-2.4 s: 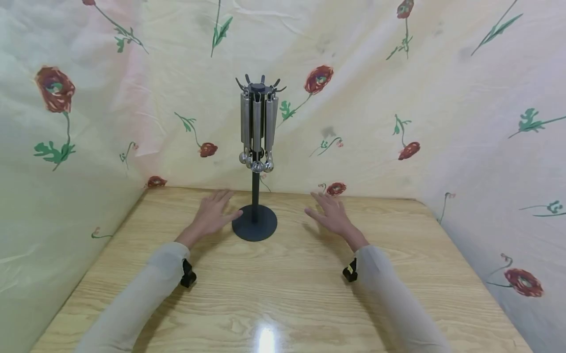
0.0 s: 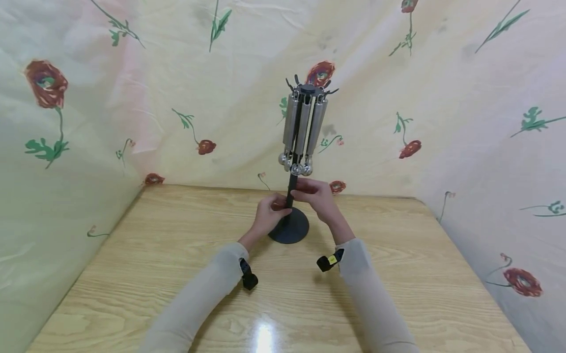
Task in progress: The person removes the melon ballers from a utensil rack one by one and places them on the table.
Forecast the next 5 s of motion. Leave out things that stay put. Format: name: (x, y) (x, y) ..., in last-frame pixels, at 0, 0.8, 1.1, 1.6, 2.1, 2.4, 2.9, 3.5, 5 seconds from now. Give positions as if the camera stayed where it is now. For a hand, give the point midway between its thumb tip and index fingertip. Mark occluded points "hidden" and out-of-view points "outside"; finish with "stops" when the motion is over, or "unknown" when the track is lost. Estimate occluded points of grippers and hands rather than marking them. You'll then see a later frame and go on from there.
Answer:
black utensil rack: (294, 167) (324, 169) (329, 169) (333, 169) stops
small steel melon baller: (290, 132) (327, 134) (335, 135) (340, 135) (342, 135) (342, 135) (342, 135) (344, 134) (301, 163)
medium steel melon baller: hidden (321, 131) (330, 130) (335, 129) stops
large steel melon baller: (302, 135) (338, 138) (347, 138) (352, 138) stops
left hand: (300, 205) (326, 207) (330, 206) (333, 206) (326, 193) (326, 166) (341, 138) (353, 136) (311, 161)
right hand: (302, 187) (329, 190) (334, 190) stops

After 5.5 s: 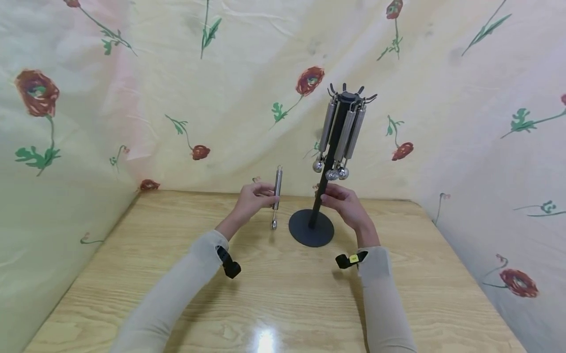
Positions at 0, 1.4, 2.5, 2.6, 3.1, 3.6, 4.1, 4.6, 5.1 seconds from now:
small steel melon baller: (277, 197) (275, 217) stops
left hand: (287, 194) (285, 214) (285, 214) (285, 214) (281, 206) (292, 183) (316, 131) (328, 126) (333, 130)

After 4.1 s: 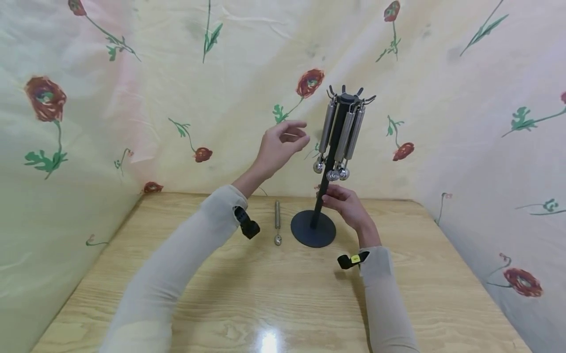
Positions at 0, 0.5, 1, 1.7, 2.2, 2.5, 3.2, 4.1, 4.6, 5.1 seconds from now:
medium steel melon baller: (325, 135) (325, 135) (326, 134) (328, 135) (327, 134) (327, 136) (320, 135) (293, 154) (272, 185) (265, 204)
left hand: (317, 133) (328, 127) (333, 131) (336, 131) (336, 131) (335, 131) (330, 126) (303, 148) (281, 180) (275, 198)

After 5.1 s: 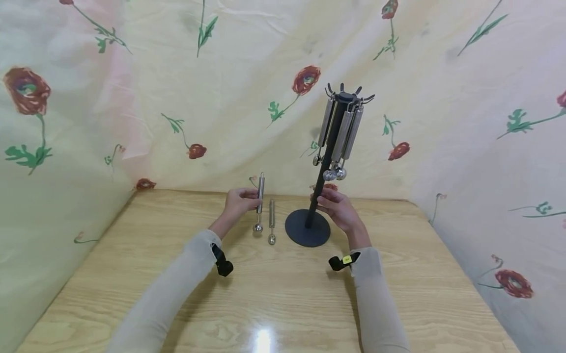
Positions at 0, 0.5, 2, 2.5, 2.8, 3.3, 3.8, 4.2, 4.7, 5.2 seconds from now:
medium steel melon baller: (260, 202) (266, 210) (268, 216) (267, 228) stops
left hand: (270, 197) (270, 203) (273, 211) (270, 209) (273, 191) (310, 155) (344, 143) stops

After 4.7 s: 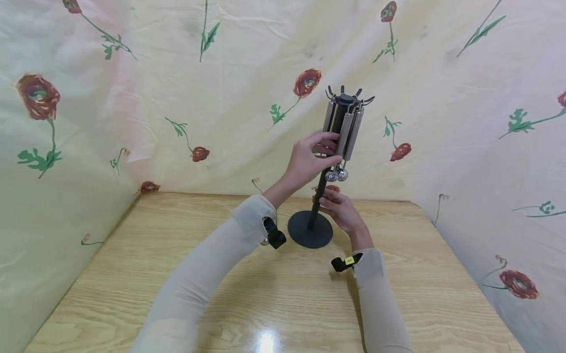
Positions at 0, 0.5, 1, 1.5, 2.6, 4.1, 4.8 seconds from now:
large steel melon baller: (342, 143) (341, 142) (344, 142) (330, 153) (265, 196) (258, 217) (258, 221)
left hand: (349, 146) (348, 145) (350, 144) (337, 155) (274, 195) (267, 215) (267, 216)

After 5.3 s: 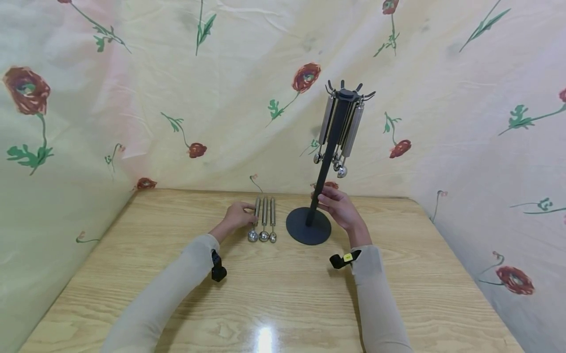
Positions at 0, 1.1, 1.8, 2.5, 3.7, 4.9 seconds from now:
large steel melon baller: (256, 218) (252, 231) stops
steel melon baller: (324, 128) (324, 128) (324, 128) (325, 128) (321, 124) (251, 130)
left hand: (266, 214) (284, 185) (325, 123) (335, 126) (333, 118) (262, 127)

